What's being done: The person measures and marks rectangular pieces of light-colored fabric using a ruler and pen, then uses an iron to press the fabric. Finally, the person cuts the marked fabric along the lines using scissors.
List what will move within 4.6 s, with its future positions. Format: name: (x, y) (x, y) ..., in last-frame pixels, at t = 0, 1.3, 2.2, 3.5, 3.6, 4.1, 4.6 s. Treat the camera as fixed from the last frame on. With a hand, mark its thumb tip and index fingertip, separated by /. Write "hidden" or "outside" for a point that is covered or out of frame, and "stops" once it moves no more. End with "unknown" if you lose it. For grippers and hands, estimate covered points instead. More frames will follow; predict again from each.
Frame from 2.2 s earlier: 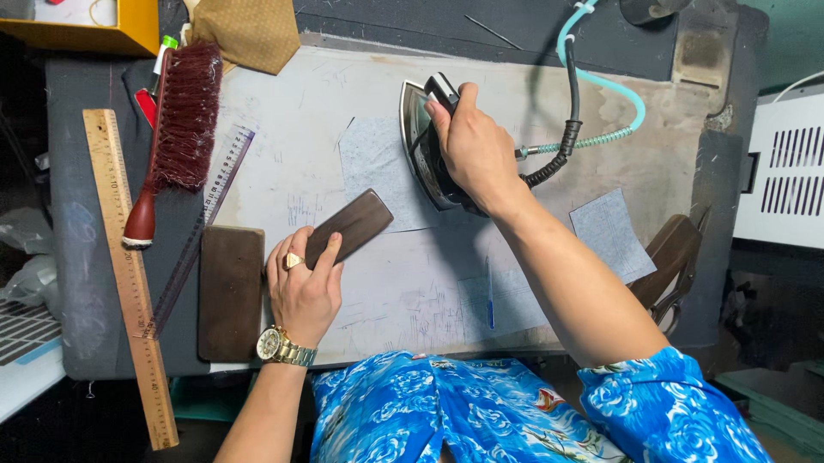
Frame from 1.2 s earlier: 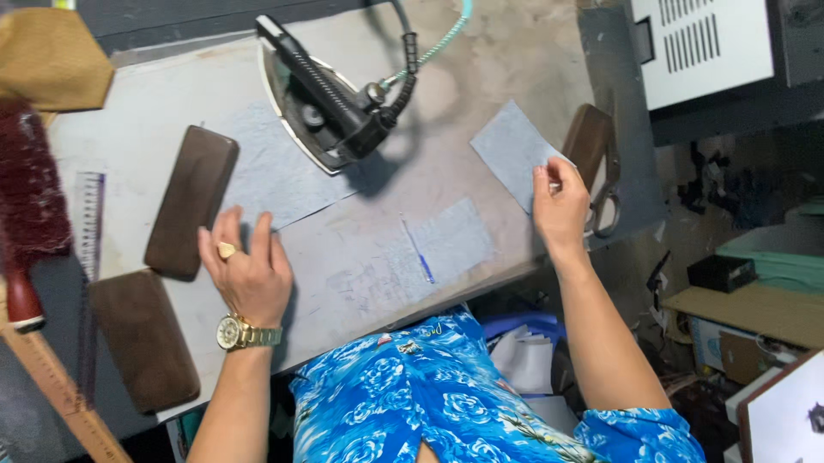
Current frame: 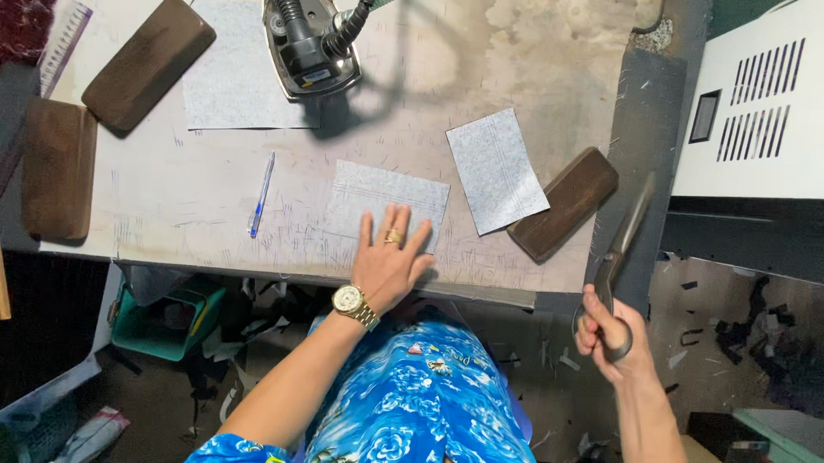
large tailor's scissors: (614, 264) (425, 343) (417, 341) (410, 333) stops
small marked light-blue fabric piece: (388, 203) (365, 209) stops
left hand: (425, 247)/(416, 215) (349, 241)/(349, 207) stops
right hand: (592, 298)/(593, 315) (433, 393)/(427, 382) (418, 393)/(420, 386) (407, 386)/(411, 381) stops

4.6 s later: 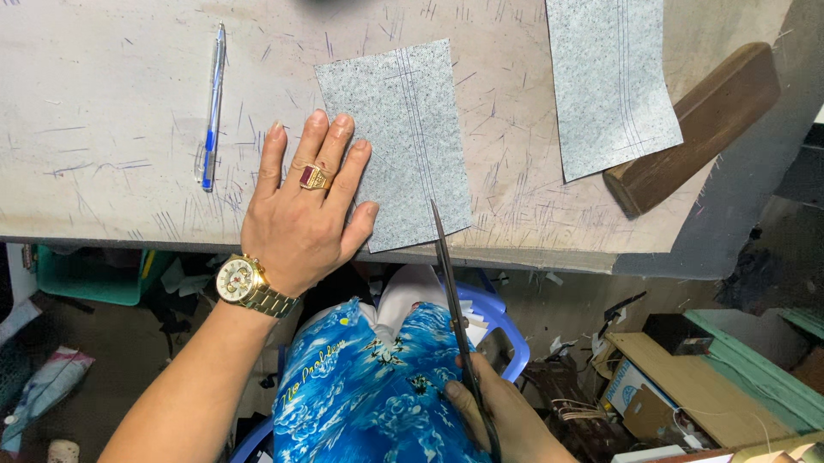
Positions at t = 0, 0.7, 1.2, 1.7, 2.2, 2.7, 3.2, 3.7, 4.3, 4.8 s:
large tailor's scissors: (457, 322) (460, 322) (457, 295) (454, 295) (453, 295) (457, 297) (449, 262) (449, 262) (450, 262) (449, 247)
left hand: (378, 198)/(372, 137) (377, 180)/(380, 125) (373, 160)/(374, 105) (371, 158)/(375, 104) (372, 159)/(373, 105) (371, 158)/(374, 105) (365, 153)/(375, 101) unknown
right hand: (448, 383)/(448, 370) (464, 384)/(459, 383) (448, 358)/(444, 352) (444, 359)/(438, 355) (443, 358)/(443, 357) (453, 358)/(444, 350) (437, 331)/(434, 328) (435, 333)/(436, 334) (434, 334)/(435, 333) (436, 312)/(435, 310)

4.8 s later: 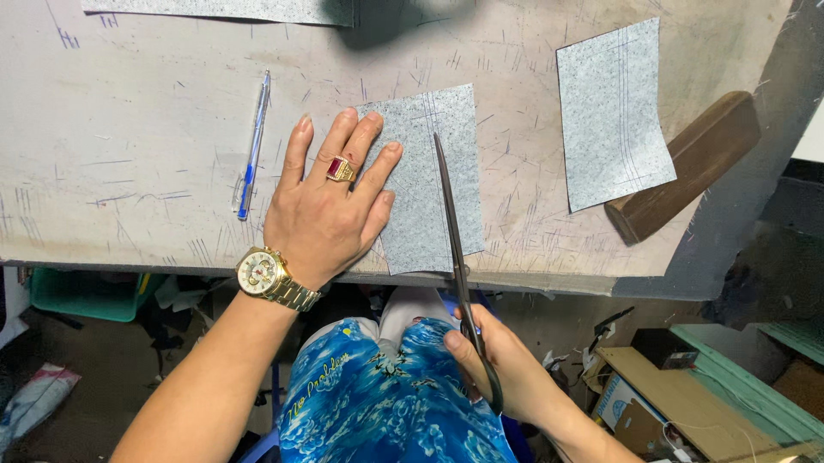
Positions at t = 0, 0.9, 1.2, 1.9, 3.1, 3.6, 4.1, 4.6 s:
large tailor's scissors: (461, 270) (460, 264) (461, 262) (458, 244) (554, 156) (574, 111) (572, 152) (551, 243)
small marked light-blue fabric piece: (424, 179) (423, 178) (423, 178) (424, 176) (436, 194) (446, 186) stops
left hand: (393, 187)/(402, 141) (394, 185)/(403, 139) (394, 186)/(403, 139) (393, 185)/(402, 139) (432, 223)/(439, 172) outside (198, 92)/(221, 58) (541, 113)/(541, 102)
right hand: (449, 334)/(447, 331) (445, 329)/(444, 327) (450, 326)/(448, 326) (441, 310)/(444, 309) (519, 223)/(549, 201) (533, 119)/(566, 83) (563, 239)/(577, 219) (554, 300)/(547, 280)

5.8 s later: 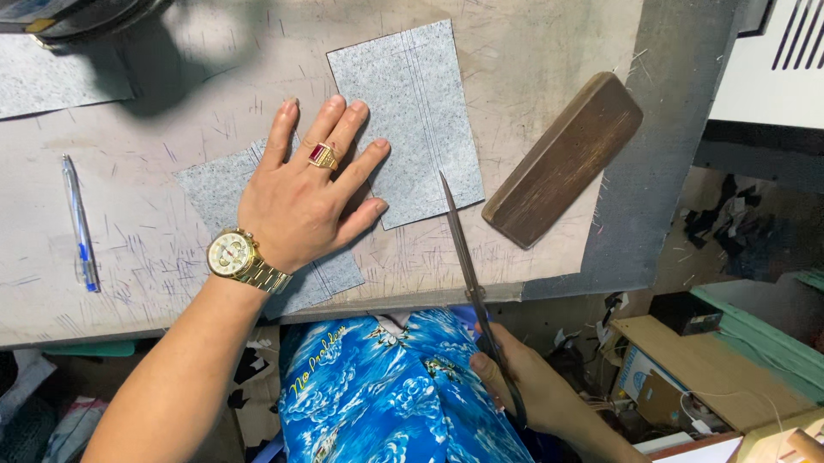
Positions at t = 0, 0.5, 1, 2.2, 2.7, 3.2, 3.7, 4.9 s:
large tailor's scissors: (474, 291) (475, 290) (473, 292) (468, 292) (471, 277) (465, 264) (465, 264) (459, 232)
left hand: (387, 196)/(390, 139) (387, 195)/(390, 138) (386, 195)/(391, 139) (387, 194)/(392, 137) (391, 147)/(391, 78) (388, 147)/(388, 80) (388, 147)/(387, 80) (372, 133)/(377, 70)
right hand: (476, 352)/(470, 338) (475, 349)/(467, 342) (471, 352)/(466, 345) (467, 354)/(466, 350) (475, 338)/(463, 332) (461, 324)/(457, 321) (462, 321)/(458, 321) (452, 296)/(448, 293)

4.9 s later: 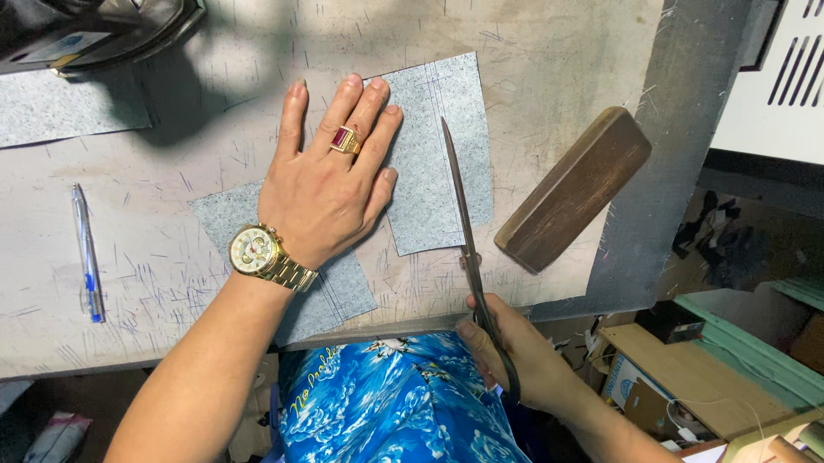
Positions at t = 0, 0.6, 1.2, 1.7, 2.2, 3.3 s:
large tailor's scissors: (470, 257) (471, 257) (471, 242) (471, 233) (468, 225) (487, 207)
right hand: (464, 323)/(458, 317) (464, 321)/(459, 320) (460, 303)/(456, 304) (459, 298)/(456, 299) (455, 288)/(451, 289) (477, 282)/(470, 270)

